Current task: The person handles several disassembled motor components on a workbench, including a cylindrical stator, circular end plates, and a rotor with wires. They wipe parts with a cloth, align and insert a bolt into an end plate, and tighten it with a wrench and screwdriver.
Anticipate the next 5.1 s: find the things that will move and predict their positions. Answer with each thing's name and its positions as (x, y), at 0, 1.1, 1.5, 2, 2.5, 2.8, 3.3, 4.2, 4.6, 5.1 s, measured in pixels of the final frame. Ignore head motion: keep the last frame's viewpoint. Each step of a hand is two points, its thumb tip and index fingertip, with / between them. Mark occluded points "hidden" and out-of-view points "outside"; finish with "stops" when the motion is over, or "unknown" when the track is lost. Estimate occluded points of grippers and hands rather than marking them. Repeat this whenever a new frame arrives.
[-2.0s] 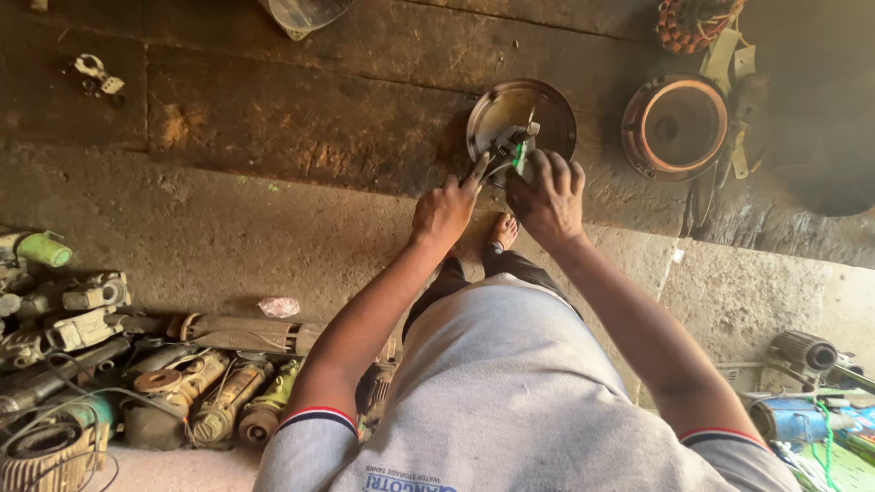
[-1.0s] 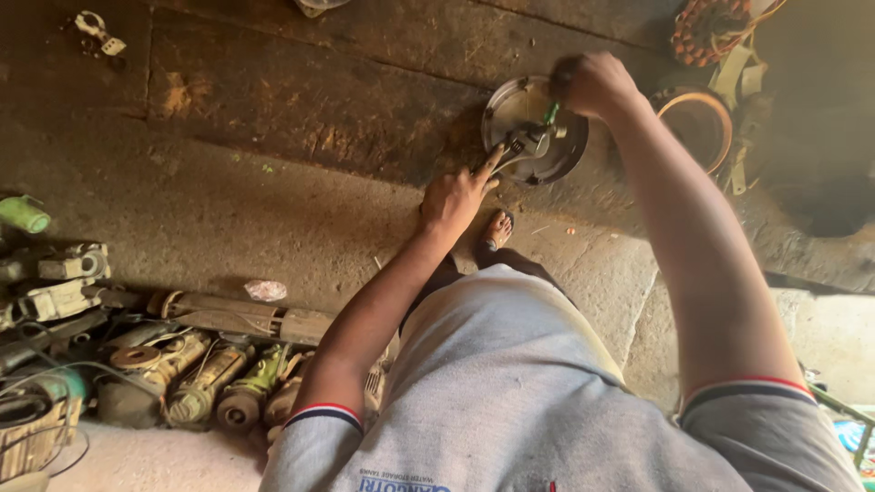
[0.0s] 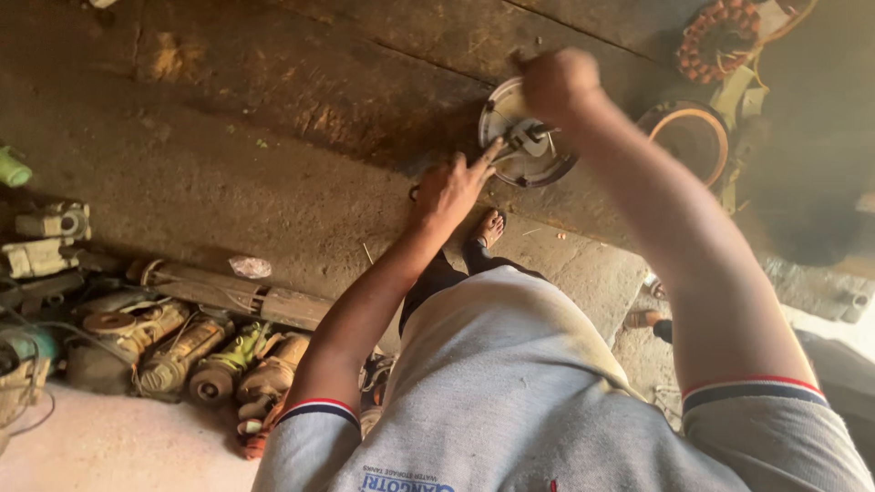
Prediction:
adjustable wrench: (481, 164) (480, 165) (482, 163) (481, 167) (484, 162) (483, 163) (479, 161) (420, 155) (398, 132) (389, 132)
green-handled screwdriver: hidden hidden hidden (502, 129) (546, 97) (552, 112) (546, 147) (557, 151) (560, 172) (593, 209)
left hand: (489, 172)/(497, 140) (488, 173)/(495, 140) (487, 175)/(495, 139) (484, 174)/(484, 147) (490, 174)/(497, 140) (486, 175)/(496, 140) (476, 176)/(494, 140) (426, 170)/(416, 151) (418, 139)/(411, 112) (543, 154)/(527, 125)
right hand: (536, 100)/(528, 78) (525, 115)/(523, 107) (576, 119)/(586, 117) (517, 152)/(516, 136) (573, 119)/(578, 108) (580, 117)/(552, 90) (551, 173)/(548, 164) (553, 188)/(560, 181) (565, 194)/(561, 185) (590, 233)/(607, 217)

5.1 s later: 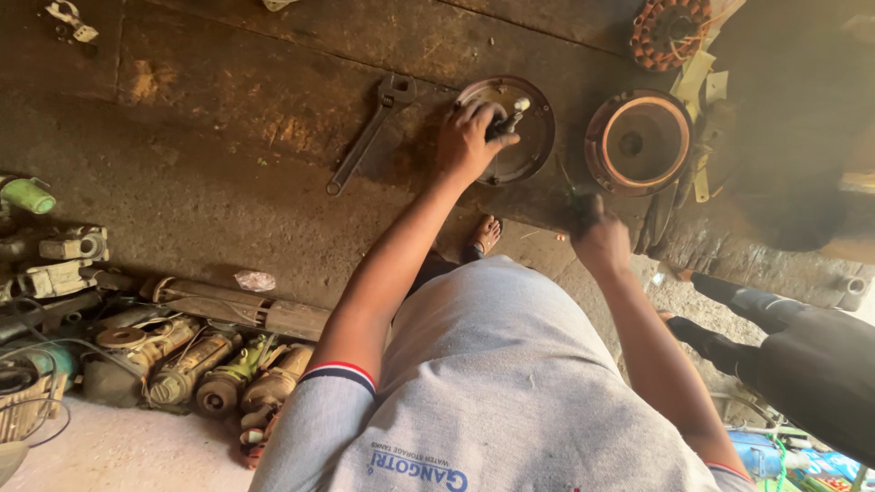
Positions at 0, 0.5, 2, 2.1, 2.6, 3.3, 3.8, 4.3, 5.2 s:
left hand: (516, 139)/(499, 112) (508, 146)/(495, 108) (505, 142)/(503, 104) (504, 138)/(508, 98) (497, 143)/(504, 102) (503, 142)/(509, 113) (502, 147)/(509, 103) (502, 143)/(507, 109) (498, 139)/(504, 114)
right hand: (571, 215)/(586, 198) (500, 122)/(496, 92) (503, 119)/(511, 111) (503, 119)/(512, 111) (503, 124)/(512, 113) (505, 124)/(518, 110) stops

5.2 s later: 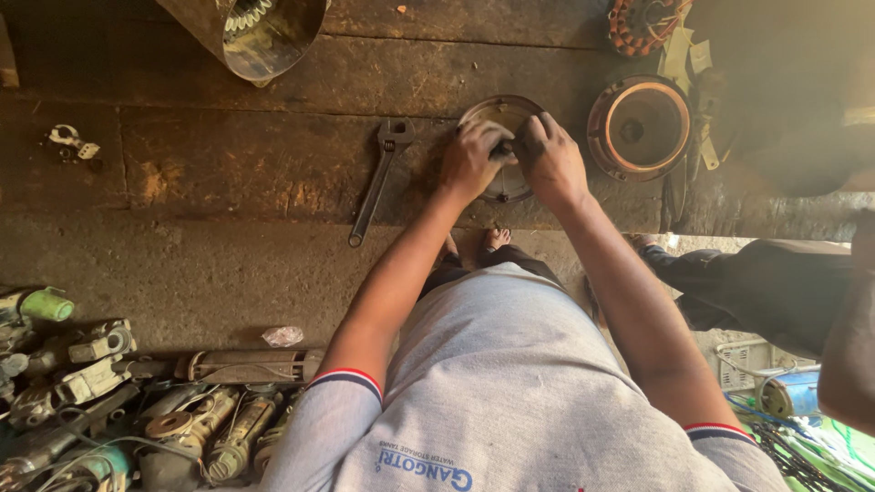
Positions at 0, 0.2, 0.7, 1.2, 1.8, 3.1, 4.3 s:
right hand: (515, 144)/(526, 134) (514, 146)/(526, 131) (514, 141)/(531, 130) (517, 142)/(532, 131) (517, 146)/(527, 133) (558, 178)/(554, 161) (487, 164)/(486, 160)

